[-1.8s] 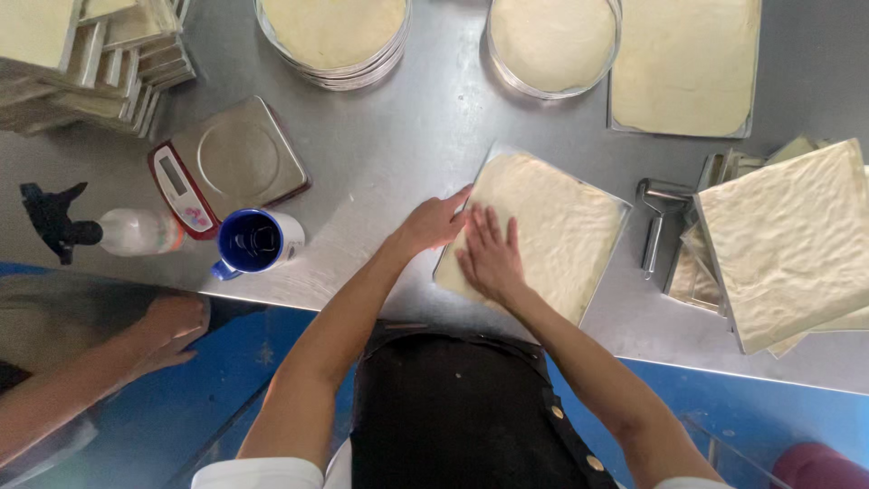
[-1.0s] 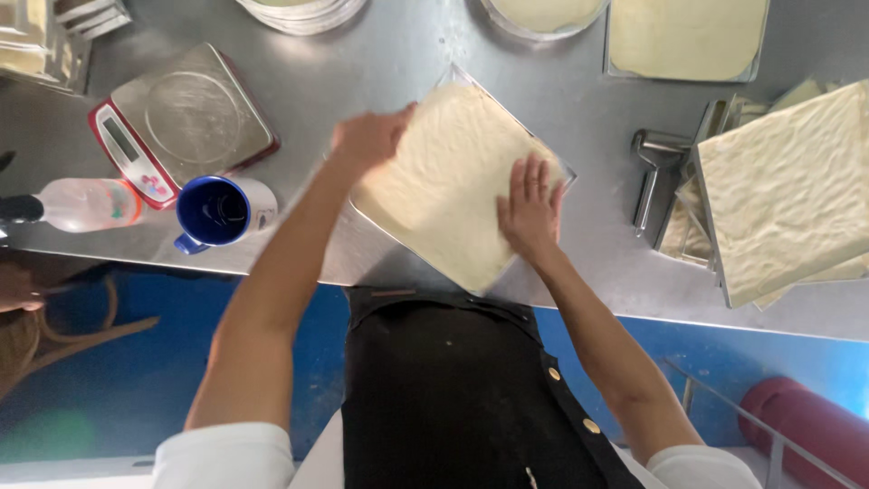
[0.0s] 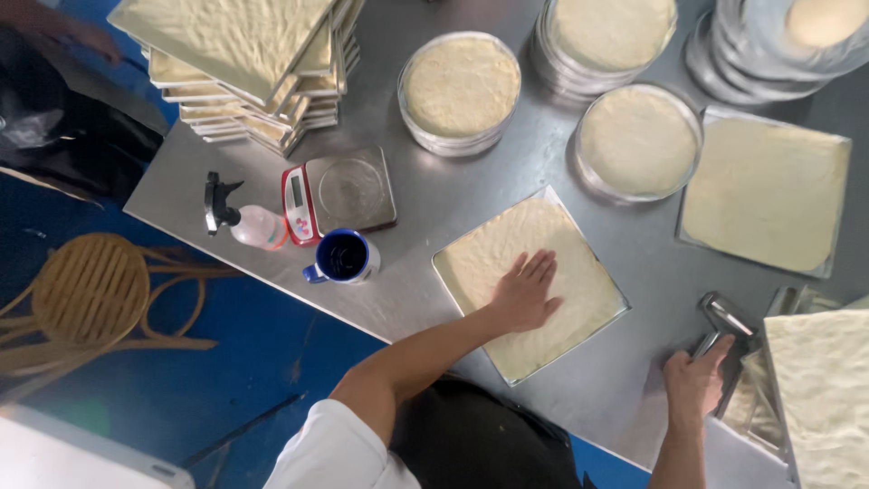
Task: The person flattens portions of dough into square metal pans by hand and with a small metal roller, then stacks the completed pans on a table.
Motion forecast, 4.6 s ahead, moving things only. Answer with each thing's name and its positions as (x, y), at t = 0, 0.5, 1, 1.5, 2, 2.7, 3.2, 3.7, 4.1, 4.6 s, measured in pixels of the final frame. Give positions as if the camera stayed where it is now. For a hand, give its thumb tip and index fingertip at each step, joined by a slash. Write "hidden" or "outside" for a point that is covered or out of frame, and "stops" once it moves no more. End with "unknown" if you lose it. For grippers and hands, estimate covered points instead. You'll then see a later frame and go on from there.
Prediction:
square metal pan with dough: (531, 285) (531, 293) (528, 288) (556, 300) (556, 303) (567, 299) (571, 288) (573, 287) (577, 286) (554, 298)
small metal dough roller: (721, 330) (702, 337) (600, 320) (565, 326) (587, 315) (554, 307) (552, 314) (541, 240) (532, 241) (655, 266)
left hand: (552, 303)/(545, 267) (656, 488)/(702, 451) (516, 237)/(508, 216) (503, 253)/(515, 241) (503, 254)/(516, 240) (495, 269)/(499, 242) (499, 285)/(489, 251) (498, 287)/(492, 253) (500, 301)/(493, 259) (487, 277)/(490, 239)
right hand: (687, 357)/(729, 338) (678, 346)/(708, 335) (603, 356)/(616, 331) (556, 364)/(566, 337) (582, 344)/(591, 320) (545, 340)/(558, 318) (541, 348)/(556, 318) (532, 276)/(548, 251) (517, 276)/(541, 248) (646, 294)/(656, 280)

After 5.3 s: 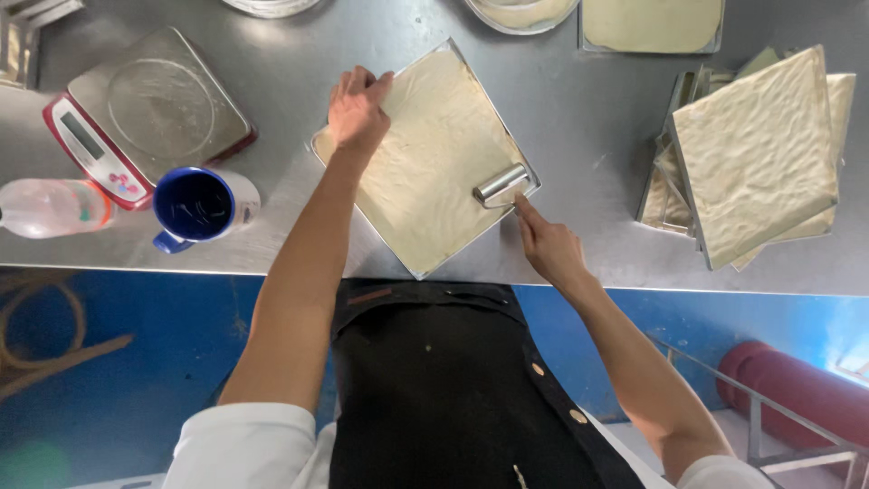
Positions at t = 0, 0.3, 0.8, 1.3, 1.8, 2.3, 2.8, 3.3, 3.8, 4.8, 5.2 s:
square metal pan with dough: (428, 160) (430, 160) (434, 156) (432, 159) (432, 156) (445, 155) (482, 135) (490, 175) (490, 171) (495, 196) (489, 195)
small metal dough roller: (508, 194) (450, 84) (491, 145) (510, 184) (444, 86) (459, 108) (452, 97) (618, 142) (625, 138) stops
left hand: (374, 102)/(395, 79) (376, 103)/(397, 81) (375, 101)/(397, 79) (373, 105)/(391, 81) (373, 102)/(396, 81) (374, 105)/(389, 95) (400, 153)/(386, 109) (413, 180)/(405, 137) (412, 177)/(408, 134) (419, 179)/(404, 140) (414, 180)/(407, 142)
right hand: (520, 222)/(517, 192) (468, 115)/(463, 90) (504, 173)/(502, 143) (521, 209)/(518, 178) (457, 102)/(452, 78) (471, 131)/(466, 110) (462, 121)/(462, 97) (578, 156)/(589, 130) (425, 146)/(431, 105) (441, 188)/(442, 149) (429, 161)/(429, 122)

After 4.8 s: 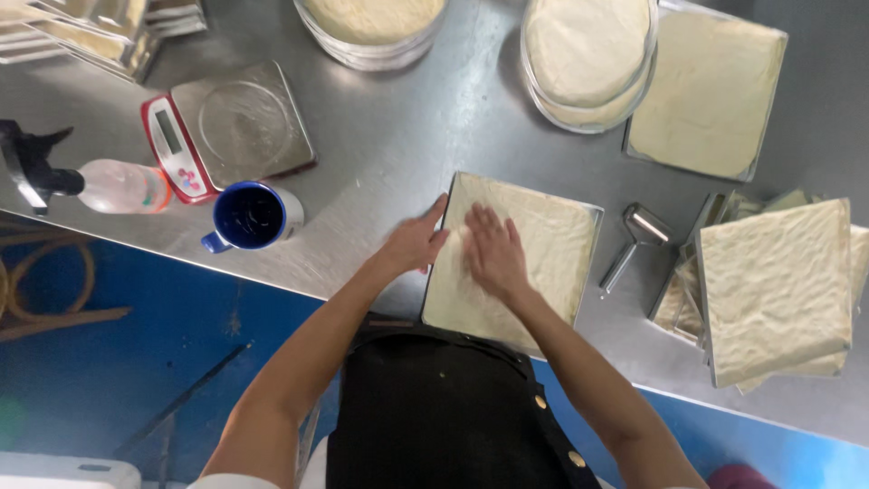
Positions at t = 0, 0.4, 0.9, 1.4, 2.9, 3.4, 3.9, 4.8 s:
square metal pan with dough: (512, 265) (507, 262) (533, 234) (526, 257) (517, 270) (514, 277) (542, 256) (541, 248)
left hand: (445, 234)/(439, 194) (440, 233)/(441, 197) (425, 214)/(417, 195) (461, 225)/(471, 212) (468, 228)/(479, 198) (463, 231)/(468, 198) (454, 229)/(468, 206) (448, 228)/(465, 209)
right hand: (463, 246)/(472, 210) (457, 219)/(465, 184) (464, 242)/(473, 208) (472, 237)/(485, 207) (485, 213)/(498, 180) (483, 208)/(489, 175) (473, 253)/(480, 222) (502, 195)/(524, 177)

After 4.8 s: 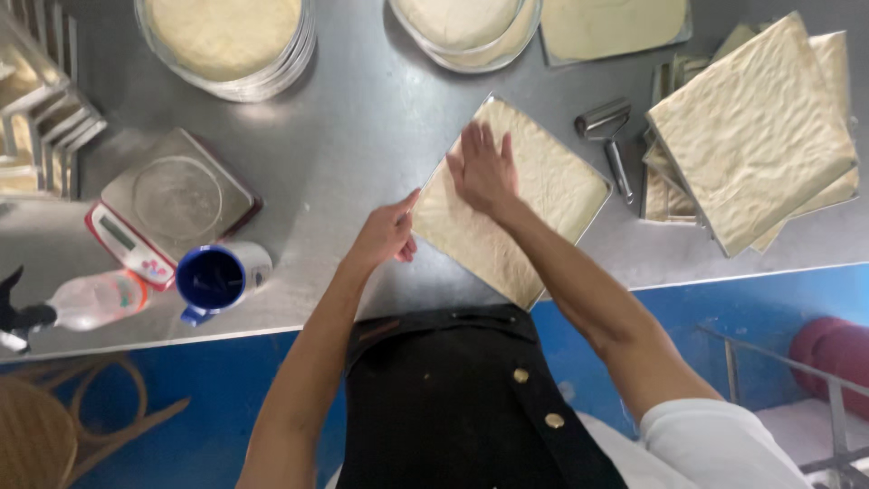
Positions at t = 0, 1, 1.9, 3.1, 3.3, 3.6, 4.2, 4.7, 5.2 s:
square metal pan with dough: (508, 202) (495, 191) (468, 228) (476, 224) (476, 224) (483, 196) (490, 201) (493, 212) (492, 202)
left hand: (411, 219)/(421, 195) (377, 204)/(374, 189) (387, 221)/(386, 197) (402, 196)/(406, 175) (407, 193)/(410, 169) (407, 200)/(397, 167) (424, 176)/(427, 172) (422, 181)/(427, 165) (423, 181)/(428, 165)
right hand: (451, 168)/(468, 141) (398, 228)/(392, 185) (399, 232)/(396, 196) (416, 188)/(422, 150) (416, 180)/(421, 140) (407, 166)/(402, 130) (426, 204)/(432, 165) (436, 171)/(447, 132) (448, 139)/(457, 115)

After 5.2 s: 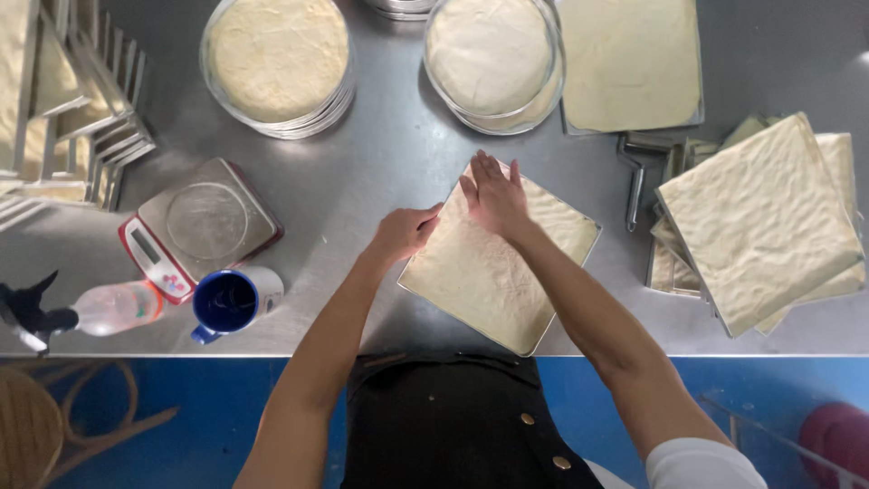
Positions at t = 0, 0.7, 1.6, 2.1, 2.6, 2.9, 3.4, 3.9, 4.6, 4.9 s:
square metal pan with dough: (500, 254) (434, 243) (426, 256) (423, 246) (424, 249) (424, 242) (426, 243) (422, 243) (421, 242) (420, 252)
left hand: (436, 228)/(442, 212) (385, 242)/(347, 213) (454, 185)/(434, 149) (463, 192)/(441, 158) (464, 191)/(443, 158) (467, 207)/(456, 180) (472, 228)/(465, 188) (449, 266)/(442, 226) (482, 216)/(465, 183) (469, 216)/(452, 179)
right hand: (463, 192)/(474, 170) (536, 268)/(544, 248) (521, 257)/(524, 241) (521, 256)/(523, 240) (522, 259)/(525, 244) (523, 254)/(525, 239) (524, 256)/(525, 241) (523, 253)/(523, 240) (524, 248)/(524, 235) (522, 256)/(522, 241)

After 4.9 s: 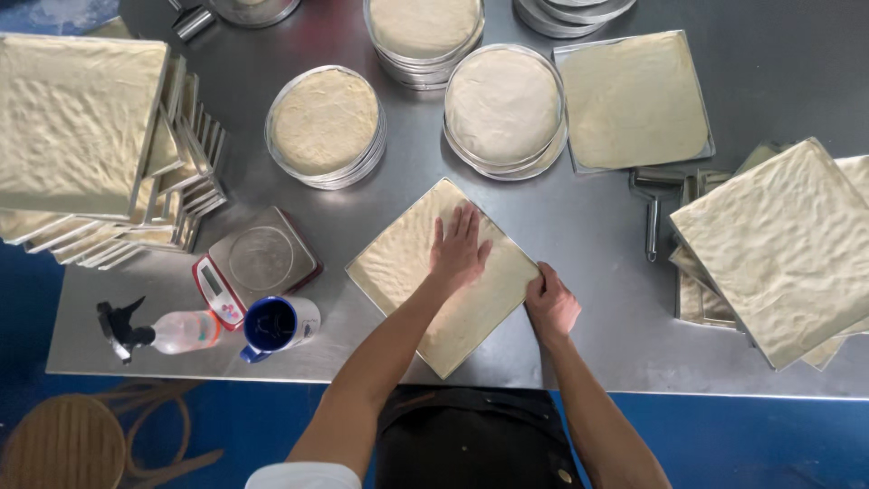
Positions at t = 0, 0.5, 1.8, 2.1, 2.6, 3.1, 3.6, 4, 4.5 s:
square metal pan with dough: (444, 277) (447, 280) (490, 275) (490, 275) (487, 277) (489, 273) (486, 281) (488, 284) (487, 292)
left hand: (489, 242)/(472, 209) (464, 254)/(445, 221) (532, 267)/(515, 230) (538, 253)/(514, 223) (543, 256)/(521, 226) (508, 267)/(483, 233) (510, 309)/(487, 269) (517, 302)/(498, 268) (470, 271)/(447, 248)
right hand: (542, 279)/(542, 265) (543, 280)/(543, 266) (573, 316)/(577, 325) (573, 314)/(578, 325) (573, 309)/(579, 314) stops

